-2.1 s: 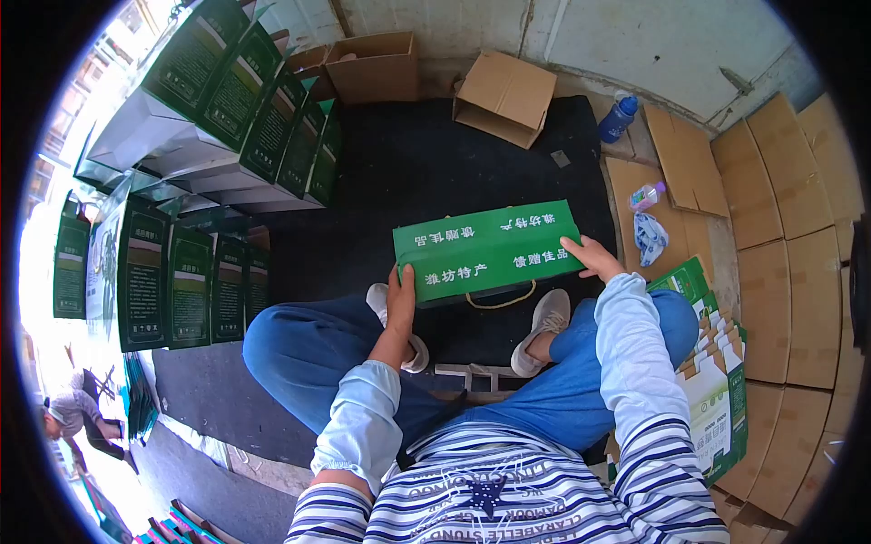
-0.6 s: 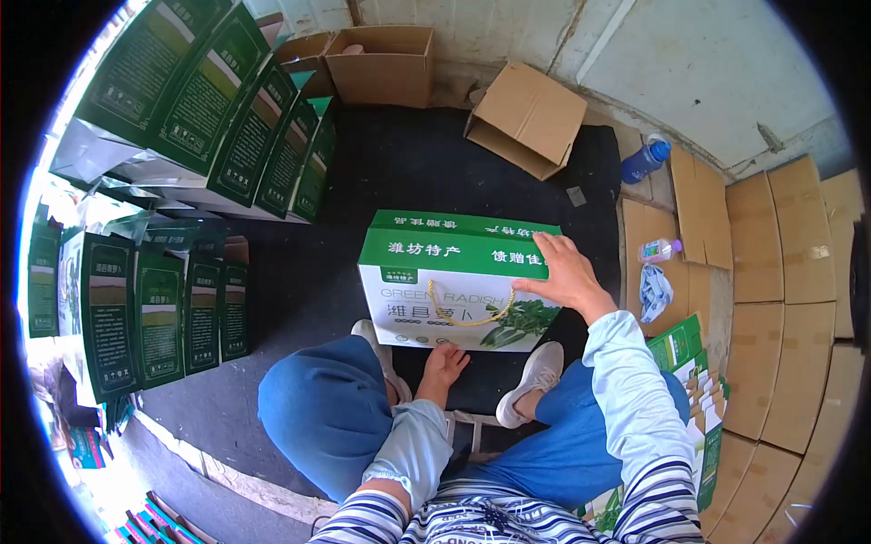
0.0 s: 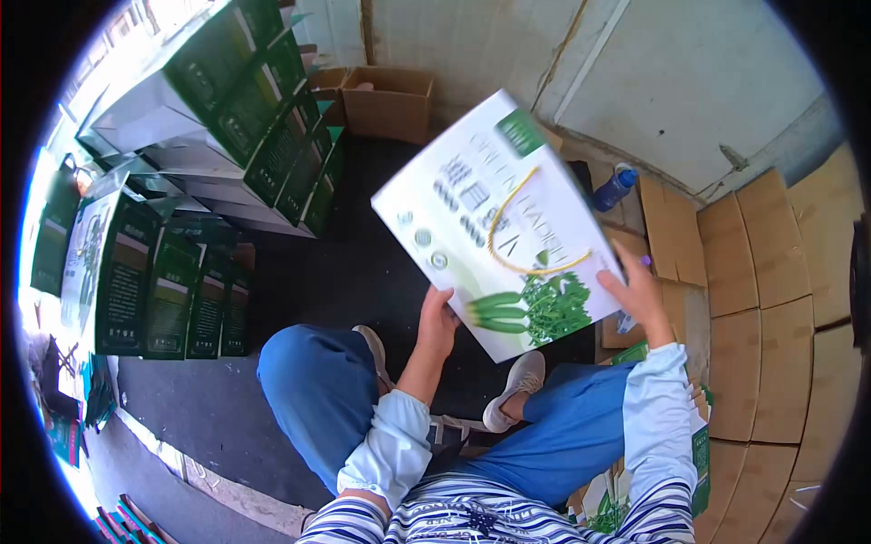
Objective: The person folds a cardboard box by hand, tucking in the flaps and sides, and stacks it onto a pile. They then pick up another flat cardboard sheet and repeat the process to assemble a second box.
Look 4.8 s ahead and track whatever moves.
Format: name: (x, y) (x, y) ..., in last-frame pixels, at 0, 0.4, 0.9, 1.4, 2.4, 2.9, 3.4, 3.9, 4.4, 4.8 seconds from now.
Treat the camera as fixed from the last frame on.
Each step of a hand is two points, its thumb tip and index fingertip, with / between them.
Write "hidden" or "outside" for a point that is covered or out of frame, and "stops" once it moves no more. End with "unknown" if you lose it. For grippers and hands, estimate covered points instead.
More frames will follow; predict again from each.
green and white radish gift box: (497, 227) (223, 180) (80, 291) (62, 281) (63, 253) stops
green and white radish gift box: (680, 476) (680, 476) (680, 476) (680, 476) (680, 476) (680, 476) (680, 476) (672, 490) (680, 492) (770, 434)
left hand: (448, 289)/(456, 275) (155, 515)/(127, 352) unknown
right hand: (599, 276)/(614, 243) (584, 163)/(546, 135) (56, 203)/(94, 201) (70, 218)/(84, 211) (652, 361)/(652, 349) (645, 428)/(646, 412) (627, 468)/(643, 466) (627, 449)/(653, 451) (675, 468)/(672, 471) (772, 493)/(749, 500)

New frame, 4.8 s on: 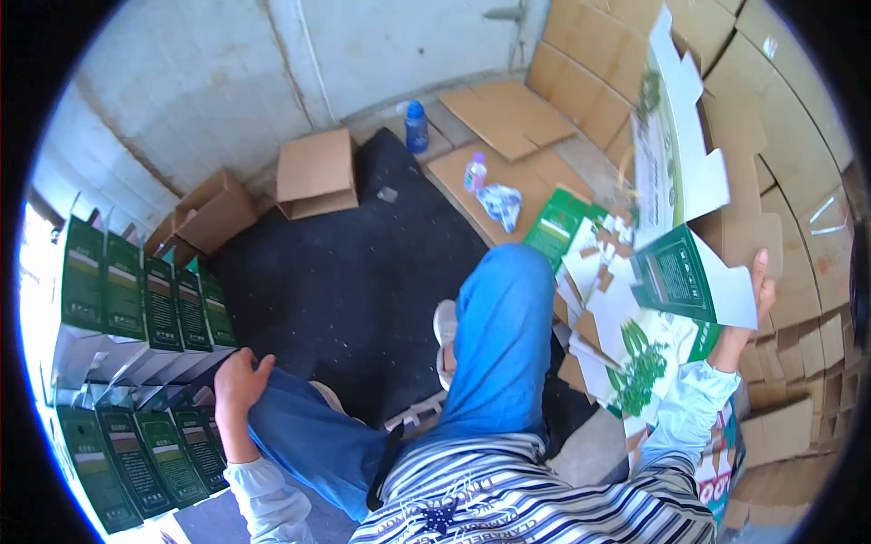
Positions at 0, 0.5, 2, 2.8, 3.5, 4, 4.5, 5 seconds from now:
green and white radish gift box: (697, 197) (298, 126) (265, 343) (259, 309) (275, 305) (270, 308) (221, 329) (259, 330)
left hand: (269, 360)/(252, 366) (257, 324)/(241, 314) (289, 328)/(257, 294) (302, 327)/(279, 280) (303, 335)/(279, 288) (308, 325)/(288, 281) (308, 322)/(286, 280) (333, 319)/(306, 295)
right hand: (761, 249)/(741, 277) (509, 143)/(508, 158) (323, 291)/(323, 277) (311, 237)/(308, 218) (311, 233)/(312, 207) (306, 247)/(300, 217) (365, 387)/(374, 370) (358, 358)/(354, 331)

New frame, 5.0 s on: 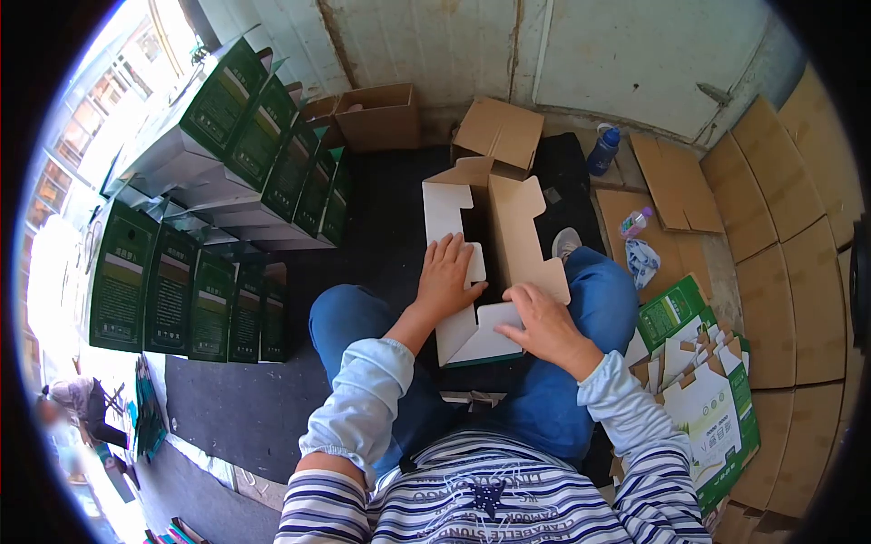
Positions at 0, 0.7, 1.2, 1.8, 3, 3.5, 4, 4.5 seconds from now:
green and white radish gift box: (490, 265) (479, 261) (487, 263) (448, 257) (441, 259) (459, 284) (439, 218) (468, 309)
left hand: (482, 281)/(468, 246) (491, 341)/(497, 316) (513, 350)/(508, 318) (402, 300)/(392, 293) (371, 282)/(346, 272) (362, 290)/(387, 300) (321, 277)/(349, 266) (358, 289)/(373, 285)
right hand: (499, 331)/(511, 306) (498, 250)/(501, 229) (521, 223)/(526, 224) (526, 204)/(520, 215) (513, 216)/(525, 198) (540, 213)/(531, 233) (583, 198)/(562, 200) (556, 231)/(538, 252)

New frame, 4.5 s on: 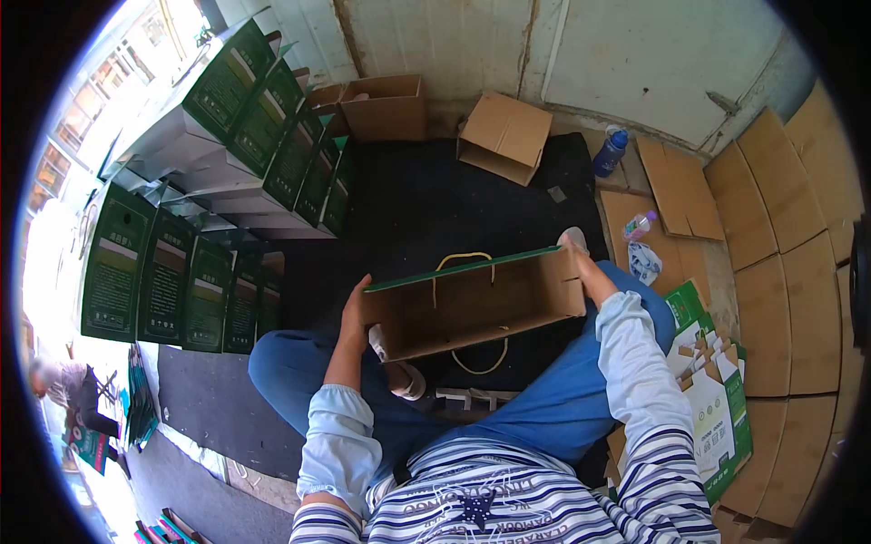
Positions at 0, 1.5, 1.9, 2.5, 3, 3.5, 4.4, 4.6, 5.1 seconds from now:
left hand: (361, 282)/(376, 278) (396, 281)/(397, 280) (384, 283)/(379, 279) (396, 291)/(388, 286) (395, 293)/(375, 274) (412, 299)/(403, 295) (401, 304)/(401, 308) (404, 310)/(403, 311) (412, 316)/(408, 314)
right hand: (566, 231)/(545, 251) (536, 256)/(552, 239) (537, 272)/(547, 245) (537, 282)/(536, 242) (537, 282)/(540, 250) (534, 285)/(538, 251) (558, 268)/(565, 258) (563, 278)/(569, 269) (544, 286)/(557, 273)

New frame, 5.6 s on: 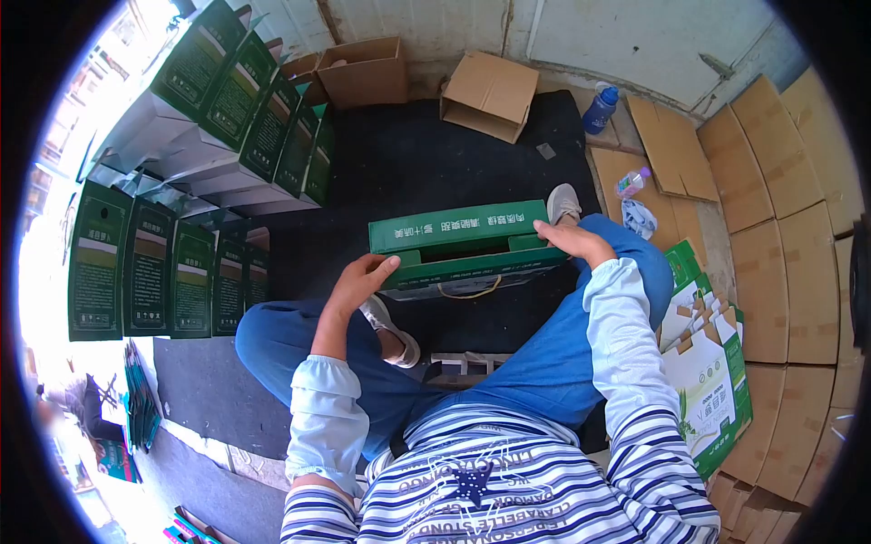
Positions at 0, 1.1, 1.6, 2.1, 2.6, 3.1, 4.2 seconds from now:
green and white radish gift box: (465, 249) (455, 241) (424, 200) (415, 175) (365, 149) (352, 147) (289, 168)
left hand: (397, 259)/(388, 262) (374, 243)/(374, 260) (375, 197)/(346, 198) (383, 232)/(358, 210) (357, 212)/(343, 181) (351, 203)/(334, 177) (333, 240)/(315, 224)
right hand: (533, 222)/(543, 239) (533, 225)/(539, 237) (492, 169)/(502, 189) (479, 211)/(490, 209) (426, 177)/(440, 171) (420, 173)/(425, 167) (322, 182)/(337, 180)

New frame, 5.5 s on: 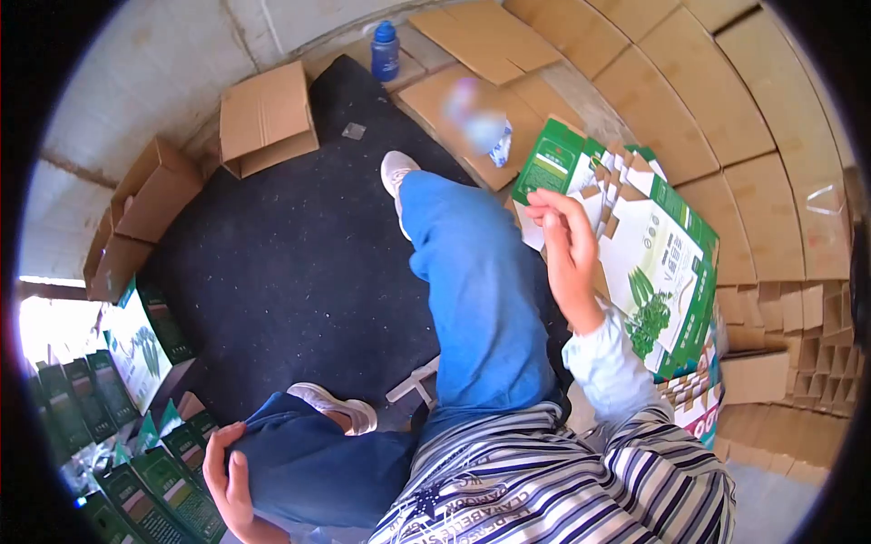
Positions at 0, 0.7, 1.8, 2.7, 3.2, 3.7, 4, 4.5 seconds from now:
green and white radish gift box: (656, 272) (656, 272) (753, 170) (311, 277) (303, 276) (297, 283) (290, 291) (294, 285)
left hand: (238, 453)/(238, 430) (235, 415)/(243, 415) (295, 336)/(262, 301) (272, 333)/(237, 318) (285, 364)/(231, 321) (289, 339)/(240, 301) (289, 324)/(241, 289) (309, 301)/(255, 279)
right hand: (550, 213)/(539, 198) (595, 262)/(627, 243) (806, 266)/(796, 233) (393, 283)/(386, 272) (345, 281)/(341, 270) (339, 427)/(311, 402) (386, 407)/(388, 393) (385, 387)/(384, 377)

